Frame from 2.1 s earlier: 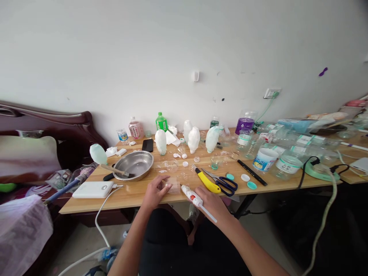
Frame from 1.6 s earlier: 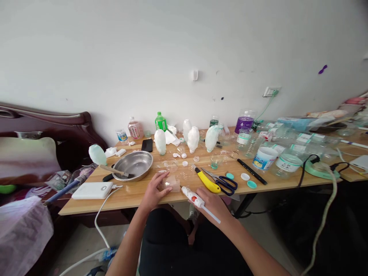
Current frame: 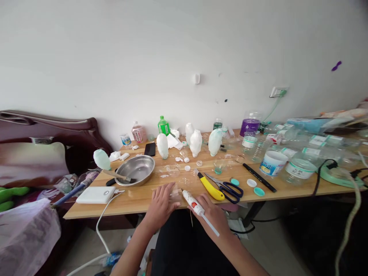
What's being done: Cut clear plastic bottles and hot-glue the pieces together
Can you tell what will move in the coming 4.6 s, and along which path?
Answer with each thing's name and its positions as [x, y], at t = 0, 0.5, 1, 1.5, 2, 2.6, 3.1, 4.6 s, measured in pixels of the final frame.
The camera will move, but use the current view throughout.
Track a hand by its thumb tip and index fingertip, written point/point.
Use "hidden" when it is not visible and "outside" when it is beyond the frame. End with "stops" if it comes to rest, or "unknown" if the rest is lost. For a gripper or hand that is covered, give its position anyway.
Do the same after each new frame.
right hand: [190, 206]/[192, 203] [191, 208]/[196, 209] [191, 208]/[197, 208] [189, 210]/[196, 209] [190, 208]/[199, 208] stops

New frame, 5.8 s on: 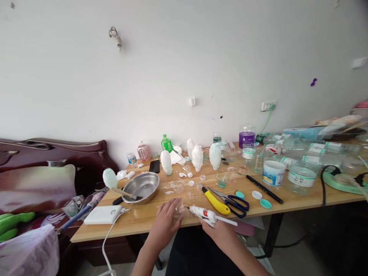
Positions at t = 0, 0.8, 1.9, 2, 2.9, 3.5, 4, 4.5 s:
white hot glue gun: [204, 215] [211, 211] [214, 228] [213, 230] [205, 253] [204, 266] [249, 241] [216, 226]
clear bottle top section with neck: [181, 209] [184, 208] [203, 270] [202, 272] outside outside [162, 208] [174, 203]
left hand: [179, 217]/[182, 200] [182, 216]/[183, 201] [201, 229]/[206, 240] [208, 237]/[208, 231] [207, 256]/[201, 264] [205, 266]/[196, 273] [167, 204]/[167, 205] [172, 195]/[172, 193]
right hand: [204, 218]/[202, 217] [225, 200]/[206, 214] [217, 235]/[211, 237] [215, 239]/[210, 235] outside/[202, 246] outside/[199, 259] [246, 241]/[235, 239] [212, 229]/[213, 231]

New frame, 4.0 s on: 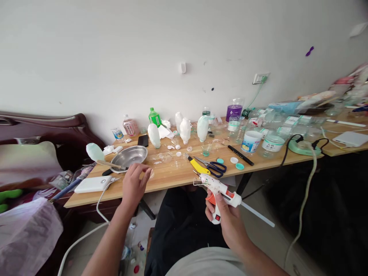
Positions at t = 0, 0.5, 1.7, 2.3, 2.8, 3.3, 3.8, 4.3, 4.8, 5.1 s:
white hot glue gun: [219, 192] [195, 185] [180, 178] [178, 176] [177, 177] [178, 176] [178, 176] [179, 176] stops
clear bottle top section with neck: [147, 175] [159, 172] [161, 174] stops
left hand: [151, 171]/[152, 172] [158, 164]/[158, 163] [161, 168]/[165, 168] stops
right hand: [217, 191]/[209, 192] [192, 187]/[193, 189] [178, 181]/[180, 185] [176, 179]/[176, 179] [175, 180]/[177, 181] [176, 178]/[177, 177] [176, 179]/[176, 178] [176, 179]/[176, 176] [178, 181]/[178, 181] [178, 181]/[178, 179]

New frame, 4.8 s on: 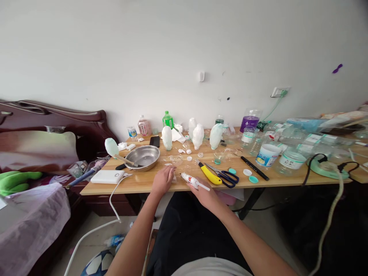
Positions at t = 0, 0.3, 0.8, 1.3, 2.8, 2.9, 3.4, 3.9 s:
white hot glue gun: [191, 181] [191, 181] [250, 177] [249, 154] [239, 158] stops
clear bottle top section with neck: [172, 176] [172, 175] [172, 175] [173, 174] [171, 169] [170, 168] [175, 170] [174, 171]
left hand: [173, 170]/[177, 169] [173, 170]/[177, 169] [173, 169]/[177, 169] [173, 169]/[177, 168] [174, 167]/[170, 160] [175, 168]/[171, 160] [178, 180]/[177, 163] [176, 178]/[172, 165]
right hand: [189, 184]/[189, 183] [189, 184]/[189, 182] [246, 187]/[245, 172] [241, 159]/[250, 153] [215, 223]/[213, 233] [211, 223]/[210, 231] [196, 162]/[197, 154] [192, 172]/[192, 158]

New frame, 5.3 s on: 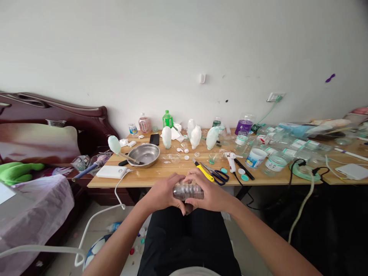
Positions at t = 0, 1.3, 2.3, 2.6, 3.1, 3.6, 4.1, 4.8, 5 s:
clear bottle top section with neck: [181, 192] [185, 198] [179, 197] [176, 197] [178, 190] [174, 194] [165, 191] [171, 193] [170, 193]
clear ribbed bottle section: [194, 192] [193, 197] [189, 197] [188, 196] [196, 191] [191, 194] [181, 190] [187, 194] [184, 194]
left hand: [189, 213]/[187, 183] [192, 211]/[192, 188] [186, 213]/[183, 185] [181, 213]/[181, 187] [175, 198]/[161, 175] [183, 200]/[177, 182] [173, 195]/[169, 181] [170, 194]/[175, 186] [170, 191]/[174, 186]
right hand: [189, 203]/[184, 183] [188, 211]/[189, 180] [187, 204]/[183, 204] [190, 212]/[187, 208] [191, 198]/[189, 197] [185, 208]/[183, 204] [207, 195]/[203, 199] [184, 202]/[184, 187] [181, 201]/[183, 186]

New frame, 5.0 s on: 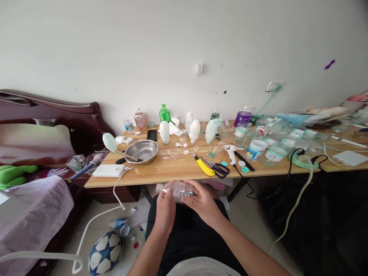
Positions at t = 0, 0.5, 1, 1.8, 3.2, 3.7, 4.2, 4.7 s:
dark blue-handled scissors: [216, 168] [216, 168] [214, 166] [228, 178] [248, 190] [233, 198] [230, 202] [218, 214]
clear bottle top section with neck: [171, 190] [156, 185] [161, 169] [187, 173] [196, 158] [193, 158] [177, 172] [182, 192]
clear ribbed bottle section: [186, 192] [189, 164] [188, 156] [188, 156] hidden hidden hidden hidden
left hand: [170, 189]/[174, 183] [155, 182]/[159, 177] [170, 172]/[163, 165] [188, 184]/[185, 169] [196, 168]/[196, 156] [197, 166]/[193, 153] [188, 179]/[177, 162] [186, 196]/[177, 177]
right hand: [182, 198]/[184, 182] [187, 169]/[190, 161] [220, 166]/[217, 165] [233, 184]/[229, 179] [250, 198]/[248, 193] [231, 202]/[230, 197] [223, 211]/[222, 200] [219, 226]/[218, 217]

